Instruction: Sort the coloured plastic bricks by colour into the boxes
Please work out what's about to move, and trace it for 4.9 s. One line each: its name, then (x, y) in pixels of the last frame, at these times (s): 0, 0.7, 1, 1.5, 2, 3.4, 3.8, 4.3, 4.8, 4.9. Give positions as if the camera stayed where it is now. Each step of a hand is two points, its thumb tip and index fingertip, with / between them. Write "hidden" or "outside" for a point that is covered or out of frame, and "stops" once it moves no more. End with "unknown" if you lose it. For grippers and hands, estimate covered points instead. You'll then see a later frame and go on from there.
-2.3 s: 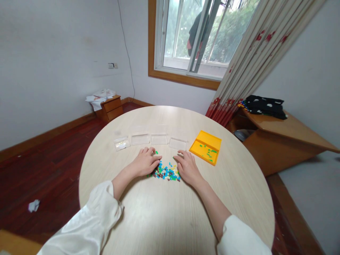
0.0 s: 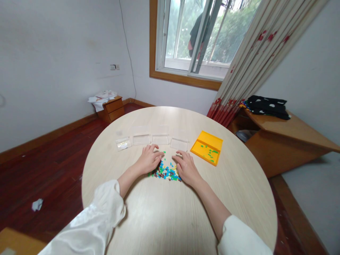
small white bricks: hidden hidden hidden hidden (150, 155) (138, 143) (119, 139) (121, 139) hidden hidden
left hand: (161, 156)/(164, 155) (161, 157)/(166, 154) (157, 153)/(159, 154) (151, 157)/(152, 155) (150, 156)/(153, 158) (140, 144)/(142, 146) (122, 138)/(123, 139) (123, 138)/(122, 141) (125, 138)/(124, 142) (126, 138)/(125, 143)
right hand: (179, 163)/(171, 158) (178, 161)/(171, 155) (177, 162)/(170, 154) (179, 162)/(171, 157) (181, 161)/(174, 158) (182, 158)/(179, 159) stops

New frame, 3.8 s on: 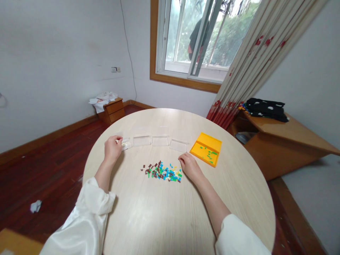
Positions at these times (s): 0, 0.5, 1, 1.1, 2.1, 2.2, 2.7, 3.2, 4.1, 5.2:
small white bricks: (118, 140) (120, 140) hidden hidden hidden hidden (123, 146) (123, 146) hidden hidden
left hand: (121, 139)/(123, 140) (122, 139)/(122, 142) (125, 139)/(123, 143) (125, 139)/(124, 143) (132, 141)/(130, 146) (133, 142)/(132, 146) (143, 148)/(140, 154) (155, 165)/(161, 165) (156, 169)/(156, 169) (154, 167)/(154, 170)
right hand: (181, 159)/(178, 161) (181, 159)/(177, 158) (182, 160)/(177, 159) (183, 160)/(177, 159) (218, 151)/(214, 145) (217, 151)/(213, 145) (183, 164)/(179, 167) (176, 166)/(169, 168) (171, 170)/(162, 168) (173, 170)/(163, 167)

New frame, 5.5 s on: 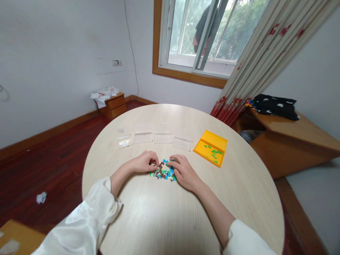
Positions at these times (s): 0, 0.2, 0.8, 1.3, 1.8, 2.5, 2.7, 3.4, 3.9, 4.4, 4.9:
left hand: (157, 168)/(158, 168) (154, 164)/(157, 166) (154, 155)/(155, 157) (151, 158)/(156, 162) (151, 159)/(158, 159) (152, 159)/(159, 157) (151, 158)/(159, 156) (153, 160)/(160, 163) (152, 165)/(152, 171) stops
right hand: (176, 168)/(166, 166) (177, 168)/(167, 166) (173, 170)/(164, 167) (173, 170)/(163, 165) (174, 168)/(165, 162) (176, 165)/(169, 160) (178, 162)/(173, 159) (178, 163)/(171, 158) (172, 171)/(164, 170) (170, 175)/(160, 170) (169, 175)/(159, 171)

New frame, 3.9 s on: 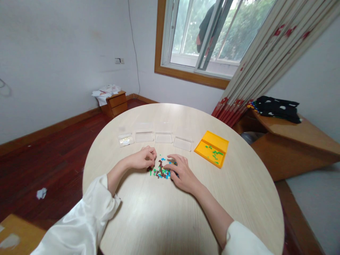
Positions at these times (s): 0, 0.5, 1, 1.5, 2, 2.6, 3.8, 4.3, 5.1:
left hand: (152, 164)/(152, 170) (151, 162)/(151, 168) (151, 164)/(154, 169) (153, 165)/(153, 170) (151, 165)/(156, 170) (152, 166)/(155, 171) (151, 165)/(155, 169) (149, 161)/(155, 164) (156, 159)/(157, 160)
right hand: (172, 171)/(164, 169) (170, 175)/(160, 169) (169, 175)/(159, 170) stops

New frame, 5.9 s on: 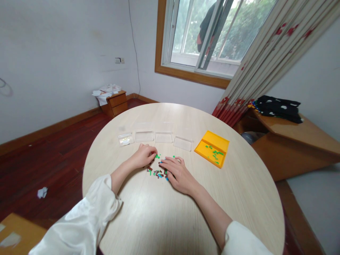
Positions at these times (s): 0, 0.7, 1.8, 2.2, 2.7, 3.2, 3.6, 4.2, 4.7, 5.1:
small green bricks: (158, 157) (160, 156) (163, 156) (163, 156) (165, 156) (171, 156) (178, 156) stops
left hand: (155, 154)/(156, 157) (153, 156)/(157, 158) (154, 158)/(160, 161) (154, 160)/(163, 160) (156, 158)/(162, 161) (152, 156)/(156, 160) (152, 158)/(154, 163) (152, 170)/(153, 169) (150, 161)/(150, 164) (149, 167)/(152, 166)
right hand: (169, 172)/(159, 166) (173, 170)/(161, 164) (176, 165)/(167, 161) (175, 166)/(167, 159) (171, 167)/(163, 158) (176, 161)/(171, 157) (183, 158)/(177, 155) (170, 178)/(158, 171) (171, 171)/(162, 170) (169, 172)/(164, 171)

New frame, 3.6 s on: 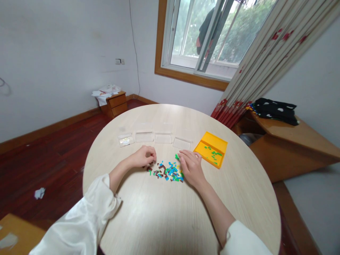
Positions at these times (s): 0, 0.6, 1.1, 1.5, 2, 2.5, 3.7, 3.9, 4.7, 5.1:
left hand: (151, 159)/(154, 163) (151, 170)/(153, 169) (150, 161)/(150, 164) (148, 167)/(152, 167) (152, 162)/(153, 165) (161, 166)/(163, 168) (162, 171)/(163, 173) (164, 167)/(163, 170) (157, 155)/(155, 158) (159, 158)/(154, 162)
right hand: (182, 159)/(177, 156) (170, 178)/(157, 171) (171, 171)/(161, 170) (168, 172)/(163, 171) (168, 172)/(167, 175) (173, 170)/(166, 171) (173, 165)/(166, 160) (179, 161)/(172, 157) (179, 163)/(172, 164) (179, 164)/(172, 165)

